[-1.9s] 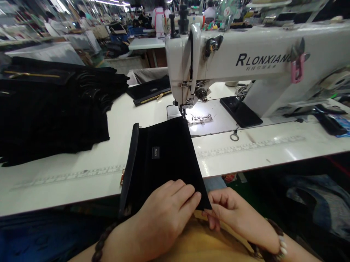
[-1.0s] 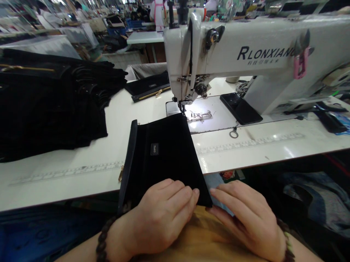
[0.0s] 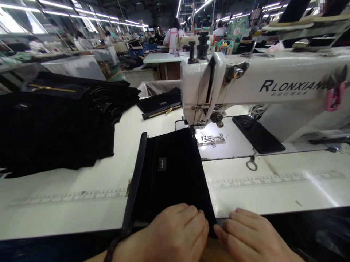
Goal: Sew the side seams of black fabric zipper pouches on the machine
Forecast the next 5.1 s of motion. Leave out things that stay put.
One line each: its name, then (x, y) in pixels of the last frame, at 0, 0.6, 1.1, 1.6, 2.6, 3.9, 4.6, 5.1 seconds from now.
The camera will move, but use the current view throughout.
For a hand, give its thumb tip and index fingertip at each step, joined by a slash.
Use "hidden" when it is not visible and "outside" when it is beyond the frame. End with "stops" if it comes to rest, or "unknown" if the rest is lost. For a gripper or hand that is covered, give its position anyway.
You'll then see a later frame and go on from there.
black zipper pouch: (168, 180) (169, 148) (168, 131) (167, 121) (170, 117) (161, 175) (161, 167) (158, 154)
left hand: (203, 235)/(208, 229) (193, 181)/(198, 183) (191, 156)/(193, 158) (185, 142)/(188, 143) (172, 135)/(168, 130) (200, 191)/(206, 182) (210, 181)/(202, 162) (201, 164)/(197, 150)

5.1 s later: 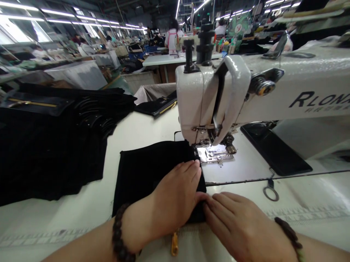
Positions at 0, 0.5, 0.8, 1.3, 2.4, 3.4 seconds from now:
black zipper pouch: (153, 182) (153, 185) (156, 179) (155, 160) (154, 153) (154, 147)
metal swing-away seam guide: (219, 156) (219, 156) (219, 156) hidden (206, 169) (204, 167)
left hand: (207, 194)/(201, 171) (191, 211)/(203, 196) (195, 210)/(202, 195) (190, 181)/(197, 169) (191, 174)/(198, 166) (189, 169)/(196, 164)
right hand: (214, 218)/(203, 218) (212, 211)/(204, 210) (213, 210)/(205, 209) (199, 175)/(198, 174) (209, 172)/(205, 162) (207, 170)/(201, 159)

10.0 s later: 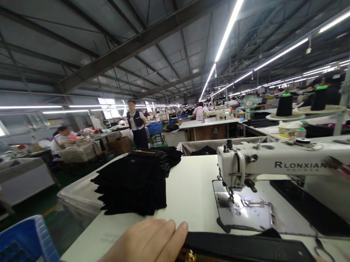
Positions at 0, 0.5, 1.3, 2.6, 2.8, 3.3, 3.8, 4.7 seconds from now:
black zipper pouch: (241, 251) outside outside outside (221, 259) (213, 255) (214, 219) (217, 225)

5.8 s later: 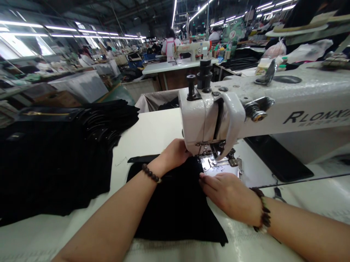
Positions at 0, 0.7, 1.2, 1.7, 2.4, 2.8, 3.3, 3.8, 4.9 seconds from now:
black zipper pouch: (175, 200) (165, 199) (166, 185) (163, 186) (161, 183) (159, 184) (162, 185) (162, 185) (165, 187)
metal swing-away seam guide: (240, 168) (240, 168) (240, 168) (239, 178) (216, 162) (216, 166) (221, 165) stops
left hand: (191, 151)/(195, 151) (185, 181)/(197, 175) (187, 168)/(196, 163) (205, 240)/(202, 185) (205, 218)/(210, 198) (183, 175)/(182, 188) (186, 181)/(192, 183) (197, 208)/(205, 205) (181, 177)/(183, 172)
right hand: (209, 189)/(201, 187) (211, 196)/(199, 191) (208, 180)/(200, 178) (244, 186)/(237, 181) (210, 168)/(220, 164) (212, 191)/(214, 184) (213, 201)/(221, 202) (219, 228)/(211, 218) (211, 202)/(202, 189)

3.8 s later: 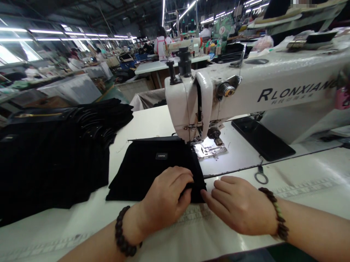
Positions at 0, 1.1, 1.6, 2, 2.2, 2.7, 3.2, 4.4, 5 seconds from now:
left hand: (189, 187)/(196, 185) (174, 163)/(176, 159) (176, 167)/(180, 162) (184, 179)/(195, 172) (187, 182)/(198, 179) (193, 194)/(200, 188) (197, 202)/(204, 200) (198, 205)/(203, 205) (193, 198)/(203, 201)
right hand: (210, 202)/(203, 196) (203, 183)/(196, 174) (208, 201)/(197, 194) (214, 210)/(210, 207) (214, 212)/(210, 207) (220, 220)/(206, 204) (221, 221)/(213, 210) (216, 211)/(212, 211) (212, 205)/(206, 207)

